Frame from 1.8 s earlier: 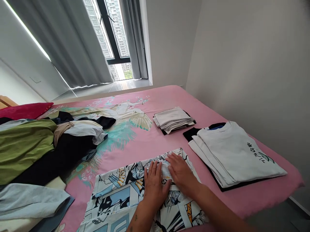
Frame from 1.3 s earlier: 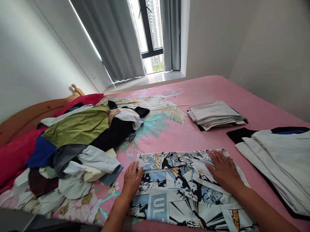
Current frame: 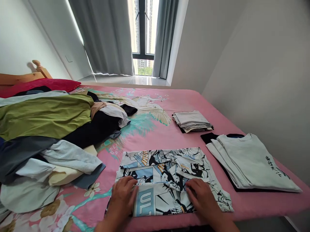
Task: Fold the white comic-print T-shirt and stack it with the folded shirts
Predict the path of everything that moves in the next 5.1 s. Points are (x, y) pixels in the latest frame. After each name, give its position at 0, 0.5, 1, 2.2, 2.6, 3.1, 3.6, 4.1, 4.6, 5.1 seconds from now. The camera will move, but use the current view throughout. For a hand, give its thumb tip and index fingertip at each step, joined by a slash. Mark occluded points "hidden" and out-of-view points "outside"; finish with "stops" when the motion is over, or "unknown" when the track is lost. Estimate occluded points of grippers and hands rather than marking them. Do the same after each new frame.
white comic-print T-shirt: (167, 179) (169, 176) (171, 175) (171, 178) (173, 182) (172, 180) (170, 179) (167, 179) (168, 177) (171, 172)
left hand: (137, 187)/(139, 182) (174, 172)/(176, 164) (187, 183)/(188, 183) (174, 173)/(172, 173) (120, 190)/(123, 187) (118, 193)/(119, 192) (122, 183)/(121, 185) (121, 182)/(120, 181) (175, 193)/(185, 189) (189, 179)/(190, 164)
right hand: (189, 187)/(186, 185) (196, 195)/(192, 180) (202, 182)/(196, 169) (201, 163)/(199, 163) (191, 164)/(186, 158) (194, 169)/(192, 166) (192, 157)/(189, 154) (190, 152)/(188, 150) (202, 178)/(197, 171) (220, 203)/(218, 186)

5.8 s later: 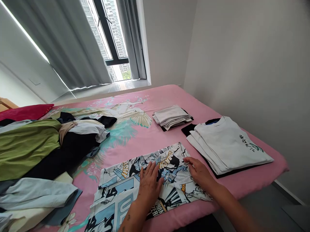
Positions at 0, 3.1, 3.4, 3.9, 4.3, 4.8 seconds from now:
white comic-print T-shirt: (148, 186) (151, 186) (150, 182) (148, 182) (150, 185) (156, 188)
left hand: (159, 177)/(160, 166) (177, 201)/(179, 204) (166, 157)/(164, 154) (164, 158)/(163, 154) (157, 167)/(157, 155) (82, 231)/(86, 222)
right hand: (190, 164)/(184, 160) (201, 208)/(186, 188) (189, 169)/(190, 174) (196, 174)/(197, 178) (180, 180)/(178, 177) (118, 224)/(112, 207)

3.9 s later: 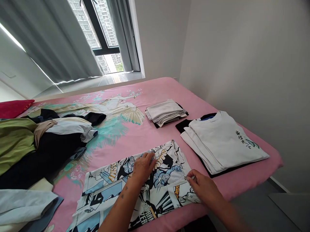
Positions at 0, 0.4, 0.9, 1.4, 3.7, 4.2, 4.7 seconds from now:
white comic-print T-shirt: (138, 186) (140, 189) (147, 192) (147, 192) (166, 176) (167, 176) (167, 179)
left hand: (155, 160)/(155, 155) (148, 170)/(148, 156) outside outside (174, 168)/(168, 157) (176, 170)/(171, 157) (152, 177)/(147, 159)
right hand: (189, 177)/(190, 180) (172, 187)/(169, 182) outside/(94, 220) (84, 218)/(87, 199) unknown

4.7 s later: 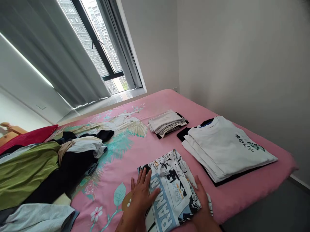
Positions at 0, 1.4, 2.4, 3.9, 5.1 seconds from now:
white comic-print T-shirt: (170, 189) (168, 194) (168, 194) (141, 194) (146, 212)
left hand: (156, 189)/(151, 171) (159, 203)/(150, 180) outside outside (110, 200)/(116, 203)
right hand: (195, 177)/(179, 172) (160, 175)/(161, 162) (150, 175)/(143, 167) (179, 206)/(168, 204) (163, 170)/(164, 171)

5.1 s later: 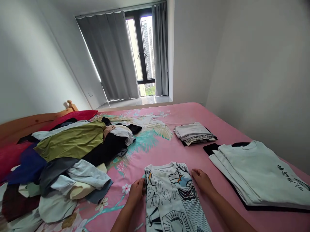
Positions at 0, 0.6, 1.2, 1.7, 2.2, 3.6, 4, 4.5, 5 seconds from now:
left hand: (146, 176)/(147, 181) (150, 173)/(145, 181) (148, 174)/(146, 183) (147, 169)/(146, 176) (146, 167)/(145, 175) (149, 187)/(147, 197) (147, 175)/(147, 184) (151, 196)/(147, 206) (151, 221)/outside
right hand: (191, 170)/(190, 172) (186, 170)/(190, 177) (188, 167)/(190, 173) (186, 163)/(187, 170) (184, 163)/(185, 167) (150, 171)/(148, 170) (154, 178)/(150, 172) (181, 207)/(179, 196) (207, 227)/outside

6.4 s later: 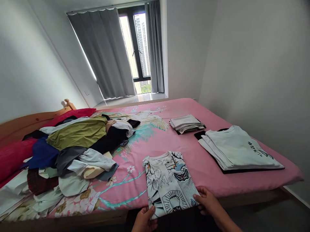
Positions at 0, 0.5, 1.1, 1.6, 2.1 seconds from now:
white comic-print T-shirt: (168, 180) (195, 157) (239, 120) (236, 134) (241, 135)

